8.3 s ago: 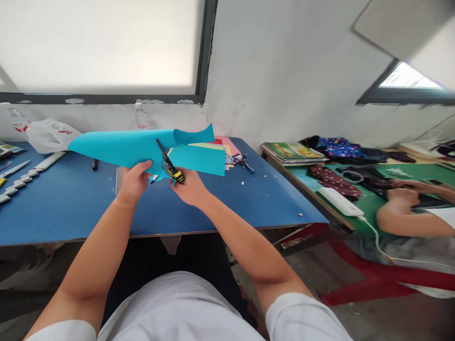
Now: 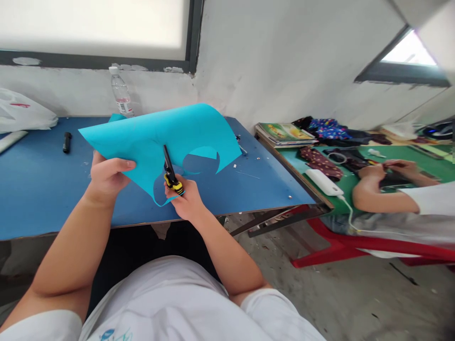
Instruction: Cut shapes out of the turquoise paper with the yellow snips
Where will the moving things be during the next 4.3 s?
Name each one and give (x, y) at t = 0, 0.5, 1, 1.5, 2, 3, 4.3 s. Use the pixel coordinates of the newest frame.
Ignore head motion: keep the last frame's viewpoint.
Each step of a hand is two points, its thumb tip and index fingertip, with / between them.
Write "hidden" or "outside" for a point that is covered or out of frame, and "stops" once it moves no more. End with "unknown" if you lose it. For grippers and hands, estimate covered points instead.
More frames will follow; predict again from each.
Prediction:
turquoise paper sheet: (156, 142) (156, 143) (155, 142) (152, 142) (151, 142) (144, 136) (137, 131)
left hand: (140, 161)/(121, 150) (135, 161)/(118, 159) (133, 158)/(117, 158) (131, 155)/(126, 133) (131, 155)/(125, 138) (126, 159)/(115, 117) (122, 152)/(119, 136)

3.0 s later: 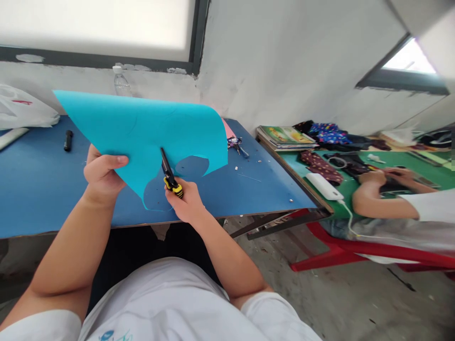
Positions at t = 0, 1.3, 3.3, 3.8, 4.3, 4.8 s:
turquoise paper sheet: (148, 135) (141, 130) (147, 138) (160, 137) stops
left hand: (130, 159)/(120, 116) (126, 152)/(123, 135) (132, 158)/(113, 163) (138, 160)/(110, 165) (138, 162)/(105, 164) (138, 161)/(106, 164)
right hand: (162, 193)/(166, 194) (161, 194)/(166, 195) (157, 198)/(155, 188) (158, 196)/(157, 189) (158, 197)/(159, 191) (159, 196)/(159, 193)

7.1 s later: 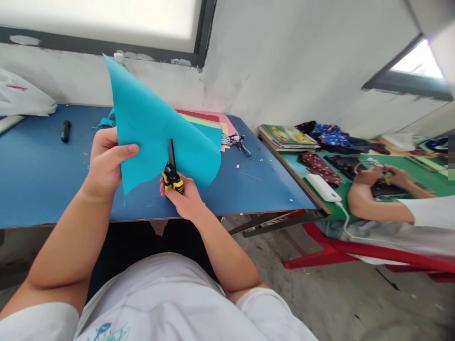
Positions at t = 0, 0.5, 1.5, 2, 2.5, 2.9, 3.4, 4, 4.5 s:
turquoise paper sheet: (156, 134) (158, 137) (167, 145) (156, 139) (116, 149) (111, 150) (117, 159) (125, 170) (120, 164)
yellow and black snips: (172, 174) (172, 174) (172, 180) (173, 187) (171, 204) (170, 222) (169, 224) stops
left hand: (144, 148)/(125, 159) (142, 147)/(129, 152) (136, 145)/(124, 157) (129, 143)/(124, 141) (163, 167)/(132, 95) (120, 219)/(136, 176) unknown
right hand: (160, 191)/(161, 189) (160, 191)/(161, 188) (162, 199)/(163, 198) (163, 208)/(166, 206) unknown

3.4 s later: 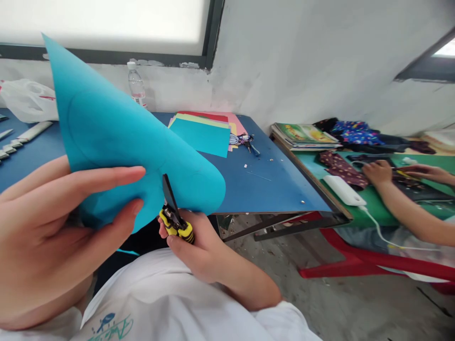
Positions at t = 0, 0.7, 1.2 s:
turquoise paper sheet: (128, 155) (134, 164) (130, 159)

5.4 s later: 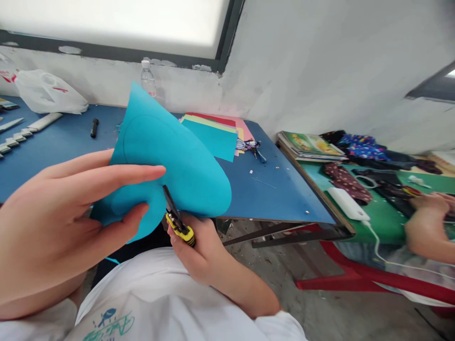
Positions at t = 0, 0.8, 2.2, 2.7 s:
turquoise paper sheet: (162, 159) (166, 157) (167, 160) (172, 157)
left hand: (137, 197)/(166, 172) (140, 197)/(166, 179) (141, 198)/(165, 180) (145, 196)/(171, 182)

